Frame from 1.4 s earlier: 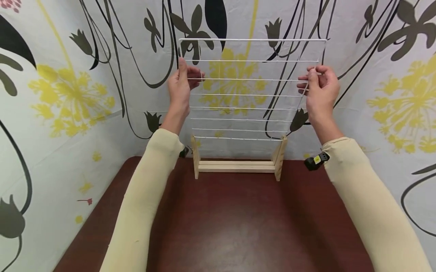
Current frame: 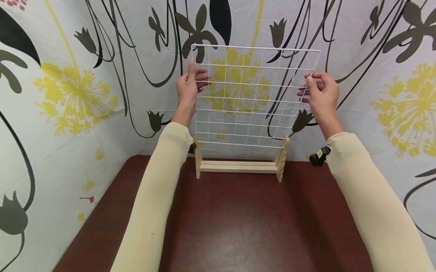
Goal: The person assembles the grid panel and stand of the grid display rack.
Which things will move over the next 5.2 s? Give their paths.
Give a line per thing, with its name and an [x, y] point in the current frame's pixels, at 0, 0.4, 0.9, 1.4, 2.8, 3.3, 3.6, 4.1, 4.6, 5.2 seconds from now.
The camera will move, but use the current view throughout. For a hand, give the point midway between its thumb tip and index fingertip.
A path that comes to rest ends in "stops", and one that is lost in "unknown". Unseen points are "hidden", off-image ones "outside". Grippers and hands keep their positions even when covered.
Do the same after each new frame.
white wire grid panel: [247, 100] [246, 104] [245, 108] [244, 110] [243, 116] [243, 119] [243, 121] [243, 124] [244, 127] [244, 131]
left hand: [203, 66] [200, 72] [199, 78] [198, 81] [199, 88] [199, 92] [200, 93] [201, 96] [203, 99] [204, 104]
right hand: [310, 77] [306, 79] [303, 84] [302, 86] [302, 94] [300, 98] [300, 101] [299, 105] [299, 111] [297, 116]

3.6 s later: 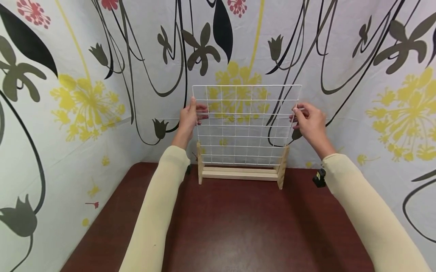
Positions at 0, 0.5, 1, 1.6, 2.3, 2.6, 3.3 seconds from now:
white wire grid panel: [244, 128] [244, 130] [245, 134] [245, 137] stops
left hand: [203, 102] [204, 104] [206, 107] [207, 111] [206, 116] stops
right hand: [297, 109] [297, 112] [296, 118] [295, 123] [294, 124] stops

